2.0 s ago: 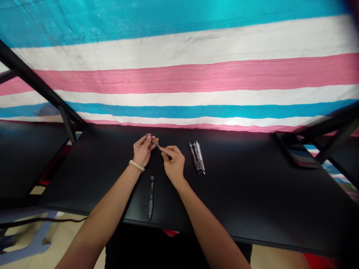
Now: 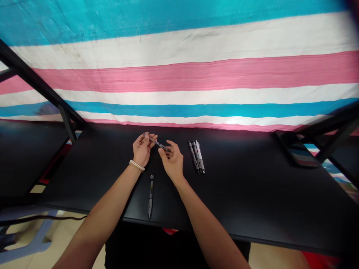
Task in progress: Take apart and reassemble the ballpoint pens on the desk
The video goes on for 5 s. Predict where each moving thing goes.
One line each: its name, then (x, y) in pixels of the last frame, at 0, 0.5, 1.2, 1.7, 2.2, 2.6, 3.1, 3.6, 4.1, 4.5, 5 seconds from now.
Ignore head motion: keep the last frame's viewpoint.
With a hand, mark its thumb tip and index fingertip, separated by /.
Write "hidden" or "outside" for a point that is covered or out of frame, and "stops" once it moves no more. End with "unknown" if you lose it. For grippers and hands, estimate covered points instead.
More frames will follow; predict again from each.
grey-black ballpoint pen: (158, 143) (156, 144) (152, 146) (145, 149) (150, 150) (191, 146) (204, 156) stops
grey-black ballpoint pen: (151, 196) (151, 196) (151, 196) (151, 196) (151, 196) (151, 196) (151, 196) (151, 196) (151, 196) (164, 175) (156, 159)
left hand: (149, 133)/(148, 134) (147, 133)/(147, 134) (140, 132)/(147, 137) (130, 136)/(135, 142) (133, 131)/(146, 137) (148, 134)/(156, 136) (154, 140)/(154, 141) (155, 140)/(154, 142) (154, 140)/(148, 145) (152, 141)/(155, 142) (149, 145)/(153, 144)
right hand: (161, 148)/(165, 142) (162, 147)/(161, 149) (159, 152)/(157, 151) (156, 162)/(159, 144) (155, 159)/(152, 153) (191, 159)/(191, 153) (208, 164)/(206, 161) (206, 164)/(203, 162) (148, 210)/(148, 199) (160, 188)/(160, 182) (159, 166)/(157, 169)

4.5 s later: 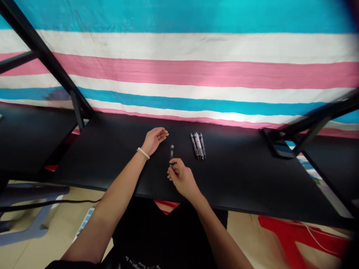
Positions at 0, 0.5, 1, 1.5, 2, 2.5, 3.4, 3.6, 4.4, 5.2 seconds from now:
grey-black ballpoint pen: (172, 158) (164, 145) (169, 144) (166, 142) (168, 143) (168, 144) (167, 144) (166, 144) (167, 144) (150, 144)
left hand: (162, 129)/(164, 130) (160, 131)/(162, 131) (159, 131)/(160, 134) (155, 129)/(156, 132) (151, 128)/(152, 131) (145, 129)/(149, 128) (158, 129)/(160, 131) (157, 129)/(158, 131) (157, 129)/(159, 131) (138, 130)/(140, 140)
right hand: (168, 169)/(168, 164) (167, 151)/(164, 154) (173, 149)/(171, 143) (173, 149)/(171, 143) (176, 148)/(174, 145) (175, 148)/(172, 145) (175, 149)/(170, 148) (172, 149)/(170, 150) (171, 150)/(170, 148) (187, 150)/(182, 158)

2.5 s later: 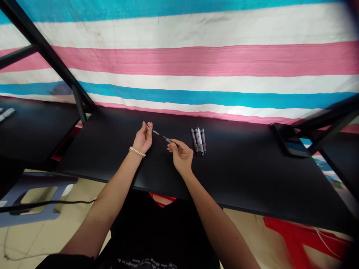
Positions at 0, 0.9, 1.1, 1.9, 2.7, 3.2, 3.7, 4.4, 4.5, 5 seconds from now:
grey-black ballpoint pen: (204, 140) (204, 140) (204, 140) (204, 140) (204, 140) (204, 140) (204, 140) (204, 140) (204, 140) (190, 146)
grey-black ballpoint pen: (165, 138) (165, 138) (164, 138) (164, 138) (147, 138) (155, 140) (203, 133) (208, 140) (208, 139) (206, 134)
grey-black ballpoint pen: (198, 141) (198, 141) (198, 141) (198, 141) (198, 141) (198, 141) (198, 141) (198, 141) (198, 141) (184, 147)
white ballpoint pen with grey grip: (200, 140) (200, 140) (200, 140) (200, 140) (200, 140) (200, 140) (200, 140) (200, 140) (200, 140) (198, 133)
left hand: (144, 123)/(147, 122) (155, 123)/(157, 125) (153, 122)/(156, 125) (154, 123)/(157, 125) (135, 124)/(138, 134) (141, 121)/(149, 131) (162, 127)/(172, 131) (165, 132)/(164, 134) stops
right hand: (171, 142)/(169, 140) (172, 143)/(168, 142) (169, 143)/(167, 144) (168, 145)/(167, 142) (183, 144)/(179, 153) (164, 150)/(168, 143) (204, 145)/(204, 141) (210, 144)/(211, 144) (206, 144)/(212, 140) (194, 142)/(195, 131)

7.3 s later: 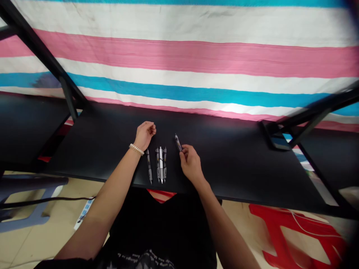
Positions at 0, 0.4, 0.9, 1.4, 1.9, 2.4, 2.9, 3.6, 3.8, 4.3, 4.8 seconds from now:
grey-black ballpoint pen: (179, 146) (160, 125) (161, 123) (161, 124) (160, 123) (170, 121) (162, 123) stops
left hand: (154, 123)/(152, 126) (158, 121)/(158, 122) (156, 116)/(155, 118) (154, 116)/(154, 119) (152, 115)/(152, 117) (142, 112)/(143, 114) (148, 113)/(148, 115) (150, 114)/(150, 115) stops
right hand: (182, 152)/(180, 146) (168, 130)/(163, 129) (169, 126)/(164, 127) (169, 128)/(164, 127) (169, 126)/(168, 126) (176, 123)/(174, 123) (170, 126)/(169, 126) (168, 126)/(166, 127) (168, 126)/(166, 127) (167, 127)/(165, 128) (169, 124)/(167, 138)

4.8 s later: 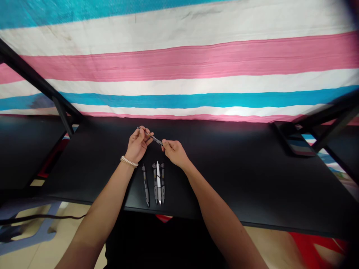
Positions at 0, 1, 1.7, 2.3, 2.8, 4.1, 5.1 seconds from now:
grey-black ballpoint pen: (163, 182) (163, 182) (163, 182) (163, 182) (163, 182) (163, 182) (164, 148)
grey-black ballpoint pen: (152, 137) (133, 143) (132, 142) (149, 144) (166, 136) (195, 131) (195, 131)
left hand: (143, 128)/(144, 130) (115, 130)/(121, 142) (114, 131)/(121, 142) (131, 126)/(140, 136) (141, 128)/(152, 127) (147, 132)/(146, 135) (153, 135)/(154, 133)
right hand: (162, 138)/(163, 152) (166, 136)/(165, 145) (165, 137)/(163, 145) (155, 151)/(154, 146) (167, 143)/(166, 141) (164, 179)/(165, 182) (166, 154)/(163, 152)

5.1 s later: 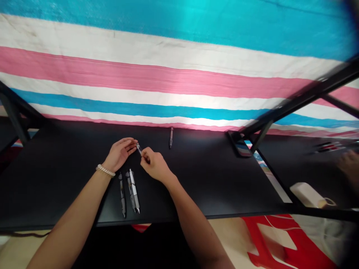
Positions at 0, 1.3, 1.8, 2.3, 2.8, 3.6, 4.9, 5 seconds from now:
grey-black ballpoint pen: (142, 154) (132, 143) (135, 142) (134, 143) (133, 146) (133, 146) (122, 152) (117, 150)
left hand: (131, 141)/(132, 139) (120, 135)/(121, 134) (115, 132)/(115, 133) (118, 133)/(118, 133) (124, 136)/(124, 136) (122, 135)/(123, 135) (105, 132)/(114, 143) (99, 133)/(108, 144)
right hand: (143, 160)/(141, 158) (141, 149)/(139, 145) (145, 147)/(143, 143) (143, 148)/(141, 145) (140, 151)/(136, 149) (138, 151)/(137, 149) (134, 155)/(133, 157) (134, 154)/(133, 156)

